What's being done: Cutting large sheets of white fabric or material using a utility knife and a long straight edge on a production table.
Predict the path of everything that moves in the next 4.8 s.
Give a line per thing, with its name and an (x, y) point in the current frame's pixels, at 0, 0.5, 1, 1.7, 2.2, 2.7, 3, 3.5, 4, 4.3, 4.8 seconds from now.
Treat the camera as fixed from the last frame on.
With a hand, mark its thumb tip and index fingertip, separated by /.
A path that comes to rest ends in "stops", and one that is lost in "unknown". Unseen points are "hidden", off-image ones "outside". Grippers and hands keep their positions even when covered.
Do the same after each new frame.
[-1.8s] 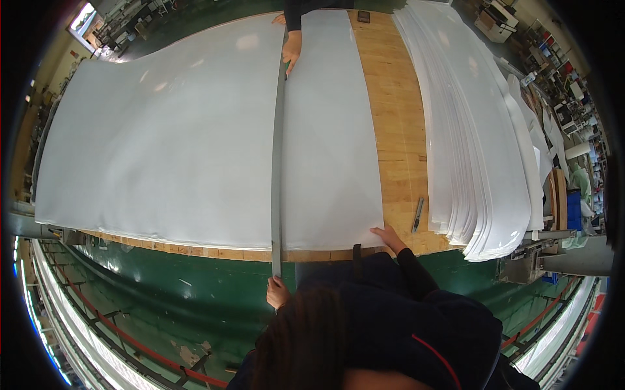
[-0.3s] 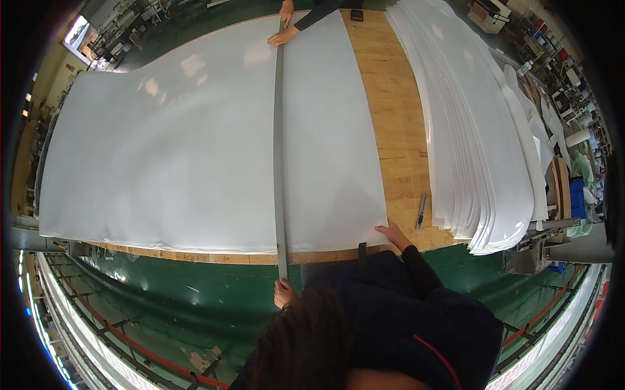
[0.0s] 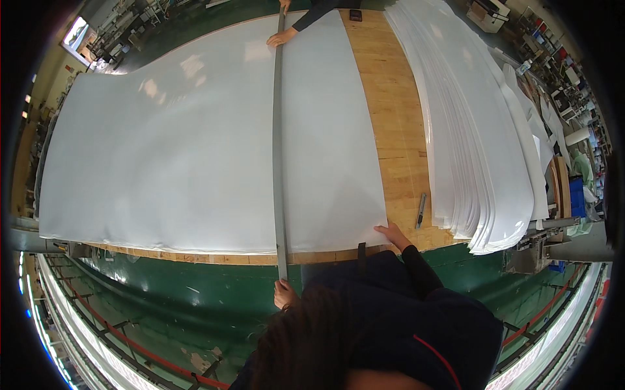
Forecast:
long metal straight edge: (280, 246) (280, 246) (279, 245) (286, 234) (246, 243) (210, 236) (207, 240) (214, 243) (210, 241) (216, 236) (192, 258)
utility knife: (421, 211) (421, 211) (421, 211) (436, 206) (363, 203) (273, 257) (268, 253) (268, 253) (265, 250) hidden hidden
white sheet strip: (329, 132) (329, 132) (344, 132) stops
left hand: (282, 279)/(283, 284) (281, 279)/(282, 284) (280, 279)/(281, 284) (296, 275)/(285, 276) (253, 283)/(244, 283) (215, 272)/(207, 270) (213, 273)/(205, 272) (221, 278)/(213, 279) (219, 277)/(212, 276) (224, 273)/(215, 269) (231, 371)/(233, 377)
right hand: (376, 227)/(377, 222) (375, 227)/(375, 223) (398, 230)/(398, 230) (430, 206)/(433, 208) (363, 209)/(364, 212) (279, 260)/(281, 250) (276, 257)/(282, 252) (274, 257)/(280, 252) (272, 255)/(277, 247) (265, 263)/(270, 256) (245, 268)/(250, 261)

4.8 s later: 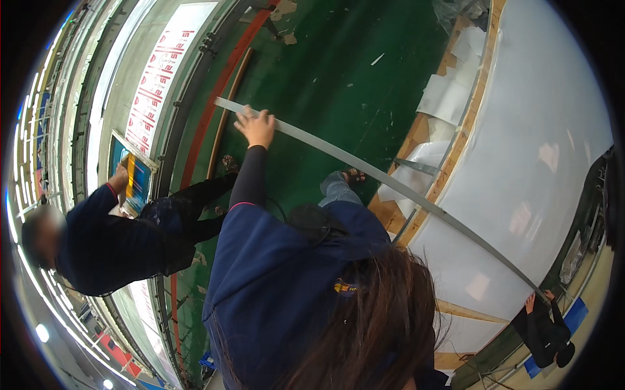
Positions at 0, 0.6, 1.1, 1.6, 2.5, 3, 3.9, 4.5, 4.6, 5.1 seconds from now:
long metal straight edge: (442, 214) (457, 225) (475, 230) (471, 229) (478, 233) stops
left hand: (272, 116)/(262, 112) (285, 122)/(280, 119) (324, 137)/(317, 131) (368, 177)/(366, 162) (379, 178)/(381, 165) (379, 181)/(382, 169) (379, 177)/(384, 165) (384, 186)/(388, 171) (385, 187)/(387, 172) (381, 180)/(383, 167)
right hand: (394, 240)/(396, 241) (393, 243)/(393, 246) (394, 270)/(391, 276) unknown

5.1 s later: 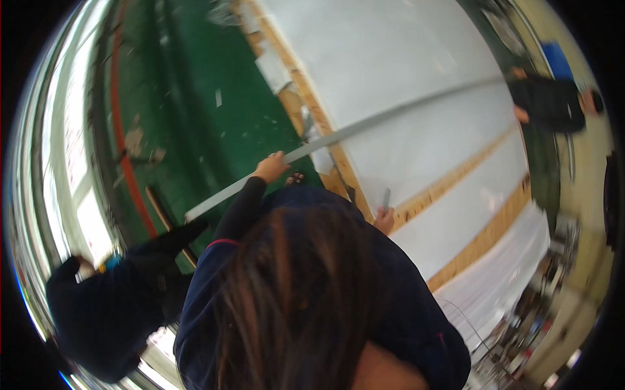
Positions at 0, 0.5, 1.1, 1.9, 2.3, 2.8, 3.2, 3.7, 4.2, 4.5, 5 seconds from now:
utility knife: (386, 202) (387, 206) (388, 202) (378, 168) (391, 159) (421, 137) (457, 100) (456, 96) (424, 109) (387, 124) (362, 156)
left hand: (290, 165)/(282, 156) (288, 165)/(280, 155) (288, 165)/(280, 155) (284, 161)/(276, 158) (282, 162)/(273, 159) (273, 165)/(271, 158) (275, 165)/(276, 160) (274, 170)/(276, 164) (275, 168)/(275, 160) (286, 163)/(287, 154) (291, 159)/(292, 152)
right hand: (384, 206)/(385, 210) (383, 210)/(383, 214) (384, 206)/(385, 209) (376, 176)/(376, 169) (388, 169)/(386, 164) (421, 141)/(419, 139) (458, 105)/(462, 104) (454, 98)/(458, 99) (422, 110)/(427, 110) (383, 129)/(390, 125) unknown

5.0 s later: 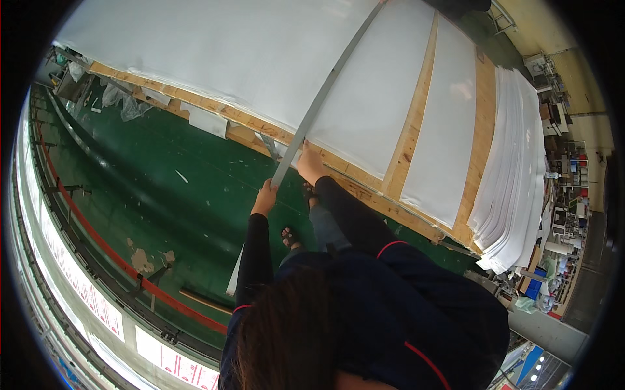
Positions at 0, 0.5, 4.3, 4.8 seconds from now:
utility knife: (330, 137) (330, 185) hidden hidden
left hand: (275, 185)/(271, 178) (274, 183)/(268, 177) (272, 183)/(258, 187) (274, 182)/(259, 187)

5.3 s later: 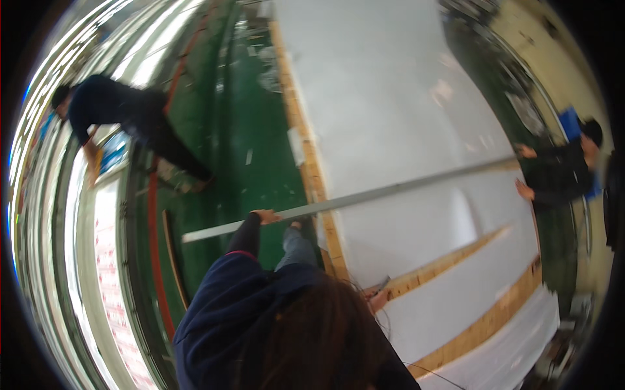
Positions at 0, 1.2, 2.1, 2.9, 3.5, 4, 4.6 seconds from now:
long metal straight edge: (397, 187) (382, 192) (370, 189) (396, 186) stops
utility knife: hidden hidden (376, 291) (457, 205) (466, 170) stops
white sheet strip: (439, 219) (439, 219) (440, 223) (438, 232) (449, 220) stops
left hand: (287, 220)/(280, 215) (284, 216)/(280, 210) (298, 209)/(301, 197) (360, 251)/(355, 242) (385, 267)/(387, 263) (384, 270)/(388, 268) (365, 293)/(367, 290)

